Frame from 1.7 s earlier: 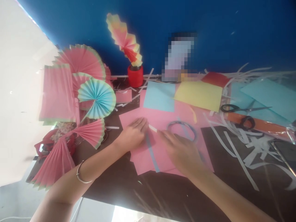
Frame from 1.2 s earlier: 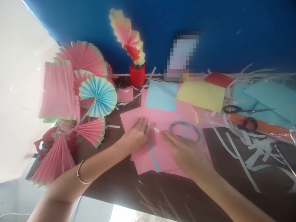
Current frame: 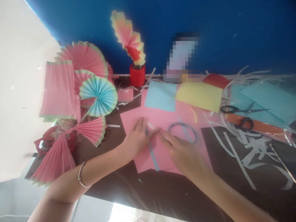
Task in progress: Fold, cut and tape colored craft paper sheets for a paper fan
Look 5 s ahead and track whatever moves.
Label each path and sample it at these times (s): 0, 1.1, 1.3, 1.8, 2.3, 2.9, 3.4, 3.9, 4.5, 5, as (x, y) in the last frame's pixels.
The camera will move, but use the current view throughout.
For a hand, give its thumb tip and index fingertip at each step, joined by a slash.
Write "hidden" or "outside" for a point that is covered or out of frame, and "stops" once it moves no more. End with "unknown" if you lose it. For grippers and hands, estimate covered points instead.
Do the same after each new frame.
tape roll: (182, 134) (204, 128) (192, 129) (194, 129) hidden hidden hidden hidden hidden hidden
yellow paper strip: (151, 126) (162, 122) (157, 121) (164, 124) (159, 120) (161, 120) (163, 119) (163, 120) (165, 120) (167, 120)
left hand: (145, 133)/(162, 124) (182, 121)/(185, 124) (166, 119)/(171, 119) (175, 124)/(175, 117) (177, 128)/(171, 115) (181, 132)/(170, 116) (175, 131)/(171, 124) (172, 131)/(173, 130) (169, 130)/(170, 128) (168, 132)/(170, 128)
right hand: (178, 143)/(158, 134) (193, 139)/(176, 128) (190, 135)/(176, 127) (196, 136)/(183, 128) (192, 136)/(182, 130) (189, 136)/(182, 131) (191, 136)/(183, 132) (194, 136)/(185, 131) (201, 137)/(194, 133) (202, 138)/(195, 132)

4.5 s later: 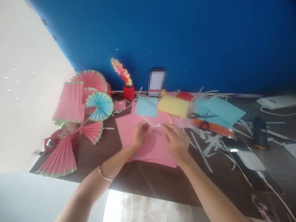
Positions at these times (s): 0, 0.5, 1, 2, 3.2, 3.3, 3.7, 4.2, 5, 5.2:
yellow paper strip: (146, 120) (147, 121) (148, 123) (148, 124) (149, 126) (149, 126) (150, 124) (143, 118) stops
left hand: (150, 129)/(150, 127) (150, 131)/(151, 128) (150, 131)/(151, 126) (147, 131)/(151, 127) (155, 130)/(159, 133) (155, 129)/(158, 134) (154, 126)/(155, 130) (143, 118)/(147, 120) stops
right hand: (165, 129)/(160, 126) (166, 130)/(161, 126) (169, 129)/(164, 124) (171, 128)/(165, 125) (171, 128)/(166, 125) (170, 128)/(165, 125) (165, 133)/(160, 128) (162, 133)/(154, 129) stops

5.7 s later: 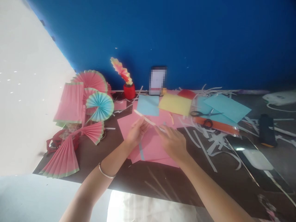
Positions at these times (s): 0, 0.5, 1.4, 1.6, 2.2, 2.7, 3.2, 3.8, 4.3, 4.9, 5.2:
yellow paper strip: (144, 118) (145, 119) (141, 118) (141, 118) (141, 118) (142, 116) (143, 120) (142, 117) (137, 122) (139, 120) (129, 125)
left hand: (144, 116)/(147, 119) (145, 118)/(149, 118) (144, 117)/(147, 119) (143, 116)/(145, 117) (142, 115)/(145, 116) (143, 117)/(150, 118) (151, 122)/(152, 121) (152, 126)/(141, 111) (154, 130)/(158, 128) (145, 121)/(150, 117) (145, 120)/(148, 115)
right hand: (165, 131)/(156, 127) (165, 130)/(156, 126) (166, 131)/(157, 126) (168, 130)/(159, 126) (169, 131)/(159, 125) (165, 131)/(157, 125) (162, 131)/(157, 124) (167, 128)/(163, 128) (164, 130)/(161, 129) (196, 122)/(195, 116) (201, 119)/(202, 113)

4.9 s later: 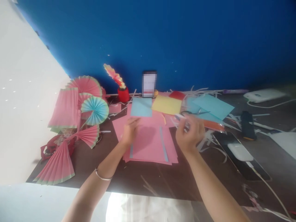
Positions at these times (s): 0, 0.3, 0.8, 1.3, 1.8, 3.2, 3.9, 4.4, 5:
tape roll: (182, 124) (184, 121) (190, 122) (183, 129) (175, 137) (173, 134) (172, 134) (171, 131) hidden
yellow paper strip: (133, 122) (124, 127) (126, 126) stops
left hand: (139, 122)/(143, 118) (139, 122)/(142, 117) (171, 122)/(170, 126) (166, 117)/(165, 117) (165, 121)/(169, 119) (168, 121)/(172, 125) (168, 119)/(172, 122) (163, 117)/(166, 118) (161, 116)/(163, 118)
right hand: (183, 120)/(182, 116) (187, 118)/(188, 113) (193, 117)/(193, 113) (178, 123)/(169, 120) (171, 123)/(165, 120) (170, 121)/(169, 121) (169, 121)/(169, 121) (173, 121)/(168, 121) (180, 122)/(169, 118)

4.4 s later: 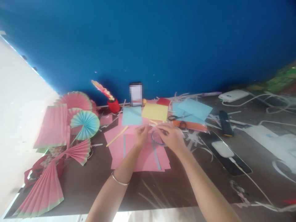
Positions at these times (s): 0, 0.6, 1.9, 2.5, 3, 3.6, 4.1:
yellow paper strip: (153, 123) (152, 123) (150, 124) (149, 124) (148, 124) (145, 123) (143, 123)
left hand: (150, 124)/(154, 124) (148, 123)/(151, 125) (151, 124)/(153, 125) (147, 123)/(150, 126) (145, 122)/(148, 125) (149, 123)/(151, 125) (145, 122)/(146, 127)
right hand: (159, 127)/(155, 128) (165, 127)/(155, 124) (158, 129)/(150, 124) (160, 129)/(153, 126) (161, 128)/(154, 125) (158, 128)/(151, 125) (158, 128)/(153, 127)

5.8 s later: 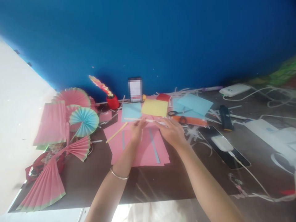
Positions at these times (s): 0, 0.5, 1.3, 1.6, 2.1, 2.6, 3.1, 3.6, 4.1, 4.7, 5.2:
tape roll: hidden hidden hidden hidden hidden hidden (162, 126) (163, 127) (179, 111) (178, 115) (178, 115)
yellow paper strip: (139, 120) (138, 118) (138, 116) hidden hidden hidden (140, 120) (141, 122) (143, 114) (141, 125) (151, 126)
left hand: (144, 118)/(145, 120) (149, 119)/(147, 121) (144, 117)/(144, 114) (150, 124)/(145, 113) (149, 124)/(152, 124) (148, 122)/(150, 123) (142, 119)/(145, 119) (143, 119)/(145, 119) (142, 113)/(143, 113) (132, 120)/(136, 119) (155, 138)/(155, 140)
right hand: (162, 123)/(154, 121) (159, 124)/(152, 122) (156, 123)/(155, 123) (157, 122)/(156, 123) (157, 123)/(155, 124) (160, 125)/(155, 123) (165, 118)/(167, 111) (164, 117)/(167, 127) (171, 117)/(169, 116) (146, 129)/(145, 129) (152, 123)/(153, 122)

